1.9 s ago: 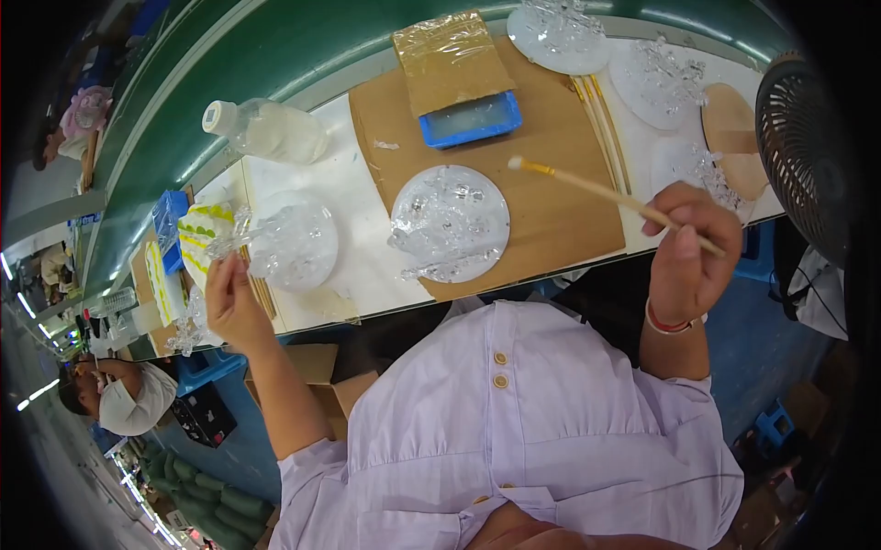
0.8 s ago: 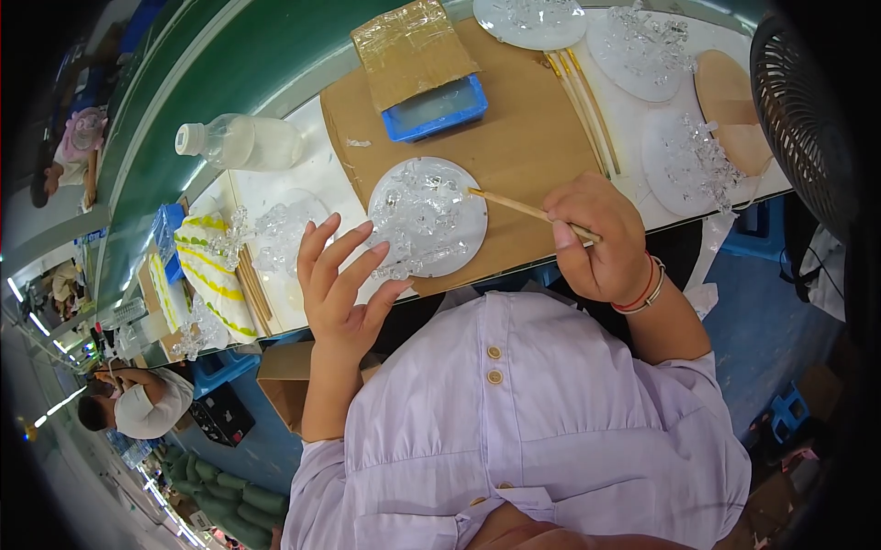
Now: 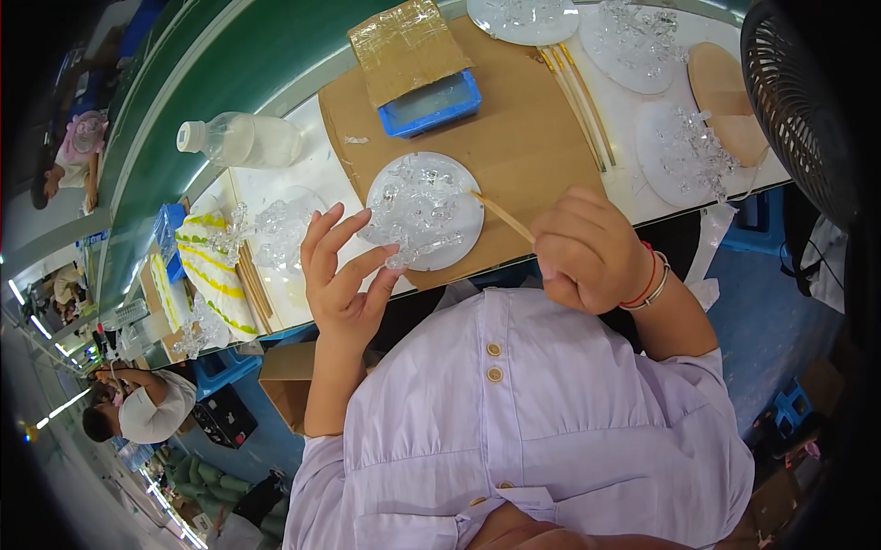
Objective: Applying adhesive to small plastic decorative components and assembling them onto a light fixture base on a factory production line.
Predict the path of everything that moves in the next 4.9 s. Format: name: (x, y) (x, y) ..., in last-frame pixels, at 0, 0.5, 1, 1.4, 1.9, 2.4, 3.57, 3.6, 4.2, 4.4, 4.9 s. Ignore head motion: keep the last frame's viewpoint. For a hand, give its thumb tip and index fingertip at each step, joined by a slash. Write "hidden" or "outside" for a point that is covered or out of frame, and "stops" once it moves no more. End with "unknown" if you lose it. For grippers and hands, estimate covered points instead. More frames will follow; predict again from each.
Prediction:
wooden-handled glue brush: (515, 224) (517, 241) (515, 251) (543, 242) (537, 214) (541, 242) (573, 158) (567, 171) (525, 197) (519, 198) (510, 212)
white round base with clear ornaments: (424, 210) (424, 211) (424, 213) (435, 207) (441, 204) (441, 203) (415, 207) stops
left hand: (400, 264)/(393, 250) (403, 259)/(389, 250) (405, 262)/(394, 252) (429, 249)/(416, 252) (437, 245)/(420, 244) (428, 260)/(405, 214) (415, 275)/(376, 232) (411, 273)/(376, 232) (396, 267)/(374, 233) (378, 255)/(364, 224) (386, 247)/(378, 230)
right hand: (554, 251)/(545, 248) (554, 278)/(545, 269) (550, 288)/(543, 280) (575, 270)/(571, 265) (563, 234)/(557, 229) (578, 264)/(574, 258) (613, 143)/(616, 136) (613, 162)/(615, 155) (540, 184)/(545, 184) (535, 189)/(540, 189) (521, 203)/(525, 206)

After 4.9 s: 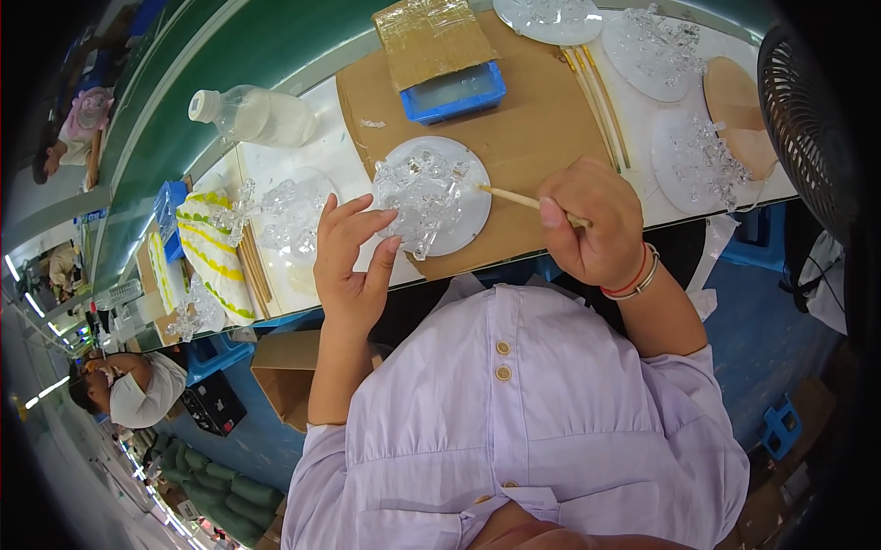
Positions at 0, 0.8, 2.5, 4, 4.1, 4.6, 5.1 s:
wooden-handled glue brush: (533, 203) hidden (545, 199) (561, 84) (532, 72) (543, 78) (549, 201)
left hand: (398, 234)/(391, 216) (428, 239)/(419, 232) (440, 252)/(429, 241) (447, 252)/(433, 243) (444, 253)/(430, 244) (443, 230)/(431, 222) (434, 231)/(426, 218)

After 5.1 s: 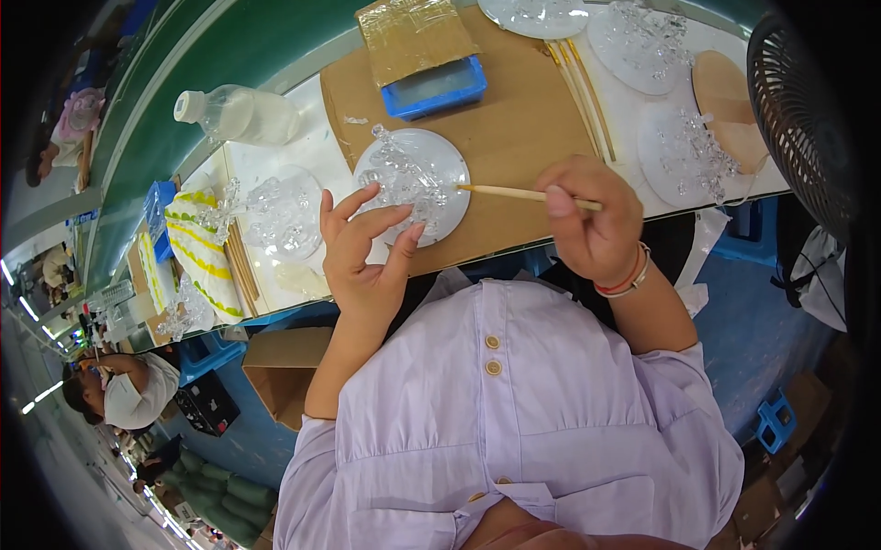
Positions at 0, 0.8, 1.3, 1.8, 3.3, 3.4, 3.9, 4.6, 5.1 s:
wooden-handled glue brush: (530, 195) (515, 196) (510, 201) (509, 231) (526, 198) (568, 199) (663, 195) (662, 63) (652, 82)
white round base with clear ornaments: (412, 187) (413, 188) (415, 189) (417, 185) (418, 188) (417, 190) (353, 172) outside outside
left hand: (417, 226)/(408, 214) (420, 230)/(410, 216) (428, 228)/(417, 215) (430, 223)/(419, 211) (426, 226)/(419, 213) (423, 227)/(417, 216) (298, 109)/(275, 92) outside unknown
right hand: (552, 187)/(555, 182) (528, 191)/(532, 189) (526, 204)/(529, 205) (525, 228)/(530, 229) (545, 186)/(553, 186) (612, 195)/(613, 191) (737, 288)/(735, 233) (682, 142)/(693, 117) (654, 115)/(671, 106)

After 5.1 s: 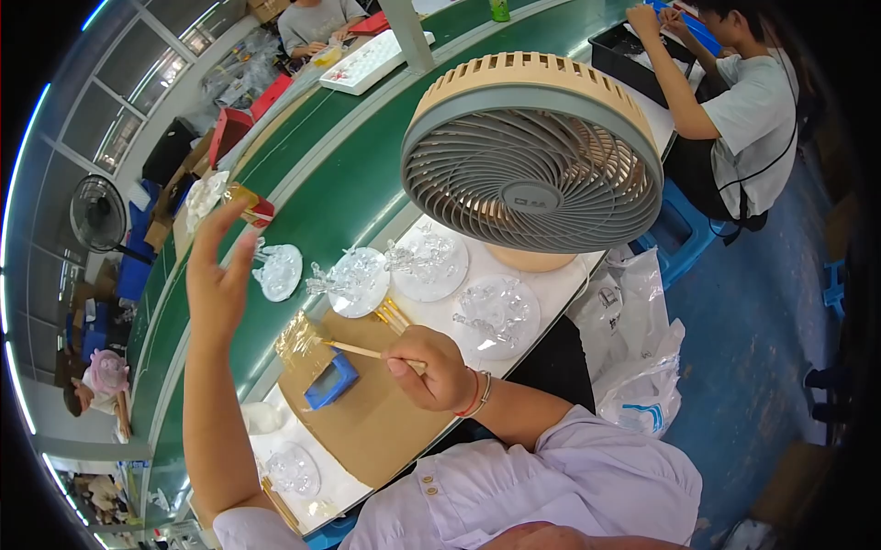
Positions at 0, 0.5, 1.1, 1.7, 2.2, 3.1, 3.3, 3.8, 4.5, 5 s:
wooden-handled glue brush: (372, 353) (361, 386) (390, 394) hidden hidden (352, 382) (340, 381) (334, 375) (348, 350) (405, 405)
white round base with clear ornaments: (293, 472) hidden hidden hidden hidden (305, 468) (335, 460) (359, 441) (368, 438) (368, 435)
gray and beige desk fan: (531, 162) (525, 159) (547, 159) (555, 156) (564, 161) stops
left hand: (261, 233)/(250, 206) (454, 140)/(429, 80) (479, 135)/(435, 85) (474, 158)/(441, 88) (440, 257)/(381, 159) (271, 475)/(266, 473) (295, 468)/(287, 463) (323, 445)/(307, 436) (333, 460)/(316, 451) (326, 453)/(307, 444)
right hand: (389, 366)/(389, 356) (369, 392)/(369, 389) (370, 393)/(367, 390) (369, 394)/(366, 389) (394, 401)/(386, 388) (370, 376)/(368, 368) (347, 373)/(349, 368) (336, 374)/(338, 366) (347, 331)/(355, 331) (415, 377)/(421, 378)

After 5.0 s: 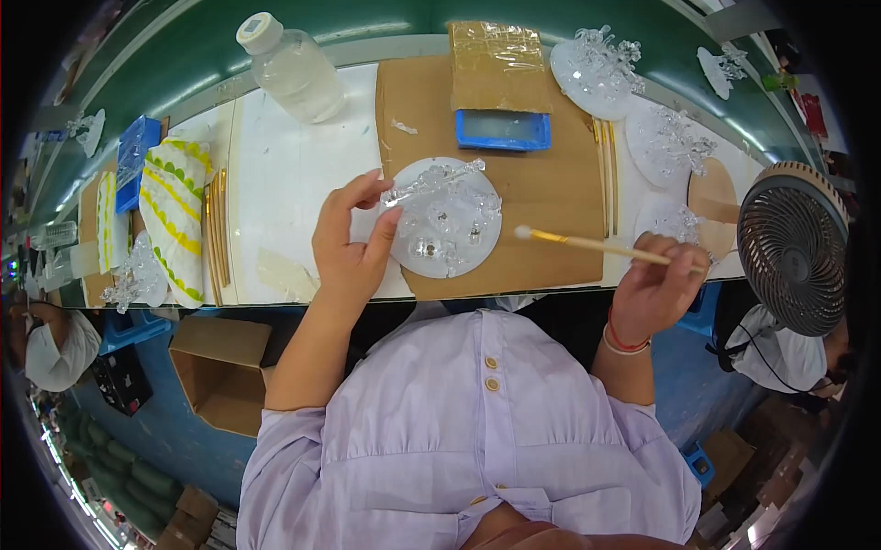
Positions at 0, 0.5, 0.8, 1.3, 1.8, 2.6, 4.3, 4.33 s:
wooden-handled glue brush: (610, 249) (536, 295) (496, 293) (472, 273) (489, 264) (503, 262) (503, 241) (507, 242)
left hand: (394, 207)/(376, 175) (372, 220)/(360, 192) (372, 219)/(363, 194) (404, 233)/(377, 193) (413, 232)/(403, 205) stops
right hand: (689, 255)/(674, 254) (557, 315)/(567, 311) (511, 337)/(532, 332) (480, 327)/(492, 328) (512, 286)/(512, 282) (540, 299)/(545, 296) (523, 259)/(526, 251) (527, 261)/(530, 252)

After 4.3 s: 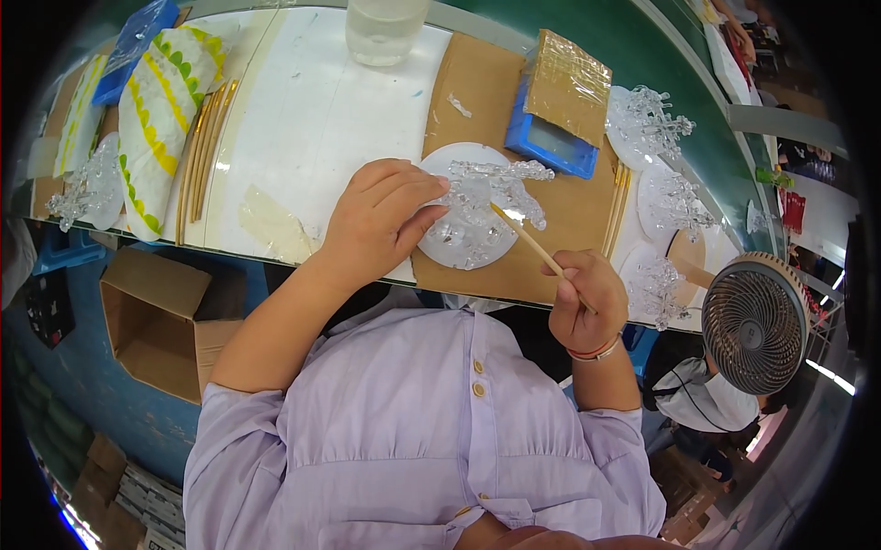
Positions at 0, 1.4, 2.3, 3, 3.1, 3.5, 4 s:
wooden-handled glue brush: (541, 253) (507, 201) (498, 231) (470, 260) (477, 265) (476, 276) (492, 294)
right hand: (553, 275)/(564, 269) (512, 177)/(526, 193) (513, 216)/(521, 223) (469, 294)/(487, 306) (472, 297)/(492, 309) (458, 302)/(490, 296) (472, 294)/(488, 287)

